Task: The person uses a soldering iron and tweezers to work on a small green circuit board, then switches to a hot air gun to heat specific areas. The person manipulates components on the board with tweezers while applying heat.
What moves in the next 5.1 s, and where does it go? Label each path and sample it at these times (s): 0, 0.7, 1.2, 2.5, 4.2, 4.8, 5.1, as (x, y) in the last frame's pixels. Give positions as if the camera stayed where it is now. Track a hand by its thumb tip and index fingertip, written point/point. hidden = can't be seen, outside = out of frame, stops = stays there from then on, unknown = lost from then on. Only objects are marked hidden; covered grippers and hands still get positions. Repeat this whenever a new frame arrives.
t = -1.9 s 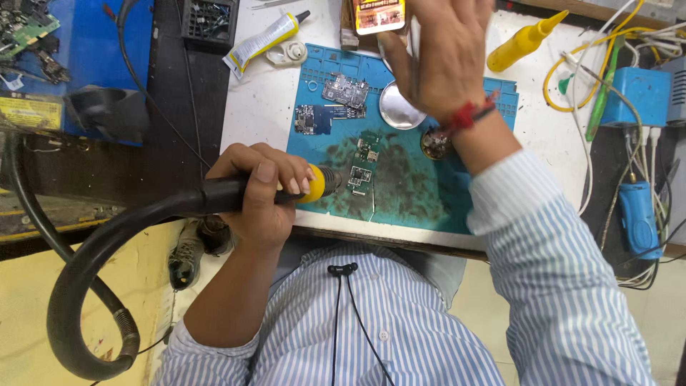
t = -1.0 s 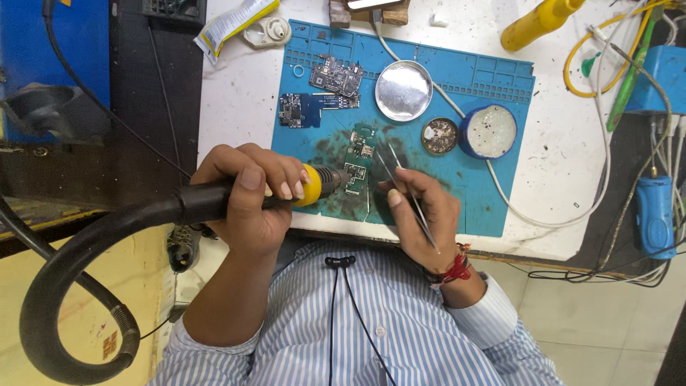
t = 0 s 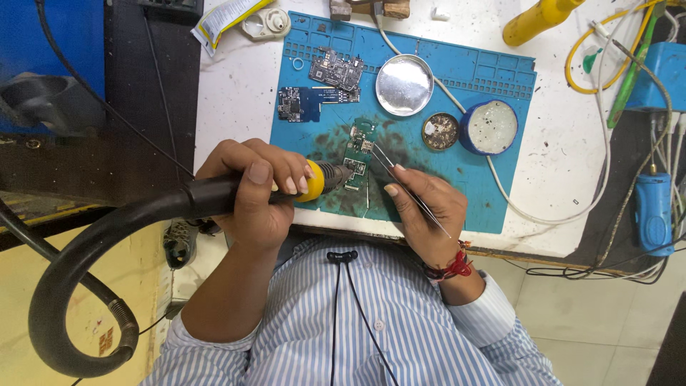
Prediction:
black and yellow hot air gun: (222, 195) (235, 192) (237, 186) (254, 152) (233, 163) (244, 158) (243, 160)
metal tweezers: (413, 193) (419, 190) (420, 191) (418, 188) hidden (443, 195) (449, 179)
left hand: (261, 165)/(264, 178) (272, 162)/(276, 173) (274, 155)/(279, 167) (298, 122)/(297, 139) (274, 132)/(278, 145) (285, 131)/(286, 145) (283, 131)/(285, 147)
right hand: (390, 187)/(399, 166) (401, 192)/(407, 173) (400, 190)/(404, 178) (396, 189)/(399, 175) outside (412, 189)/(416, 182) (419, 173)/(426, 153)

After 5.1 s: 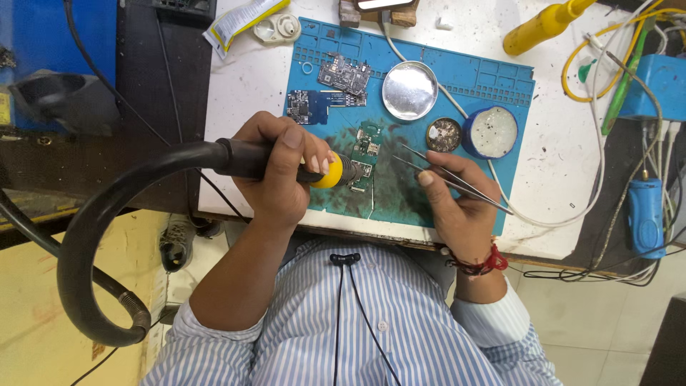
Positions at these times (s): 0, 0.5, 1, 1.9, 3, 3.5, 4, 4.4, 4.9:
metal tweezers: (453, 181) (437, 174) (431, 174) (429, 182) (428, 188) stops
right hand: (424, 176)/(431, 156) (409, 175)/(418, 160) (405, 178)/(412, 160) (402, 183)/(408, 170) (402, 186)/(408, 177) stops

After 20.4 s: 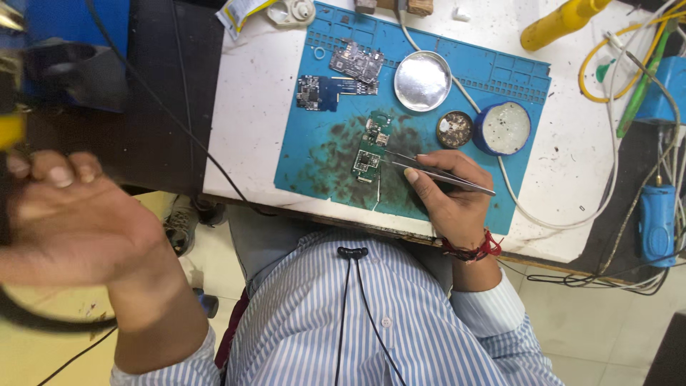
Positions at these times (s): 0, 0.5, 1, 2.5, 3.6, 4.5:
black and yellow hot air gun: (3, 172) (67, 102) (91, 118) stops
metal tweezers: (439, 174) (436, 174) (439, 175) (425, 195) stops
left hand: outside/(40, 186) (22, 139)/(96, 114) (248, 167)/(237, 157) (355, 186)/(353, 170) (354, 186)/(349, 177) (355, 186)/(349, 179)
right hand: (411, 174)/(421, 160) (408, 174)/(417, 162) (411, 174)/(422, 161) (402, 183)/(408, 173) stops

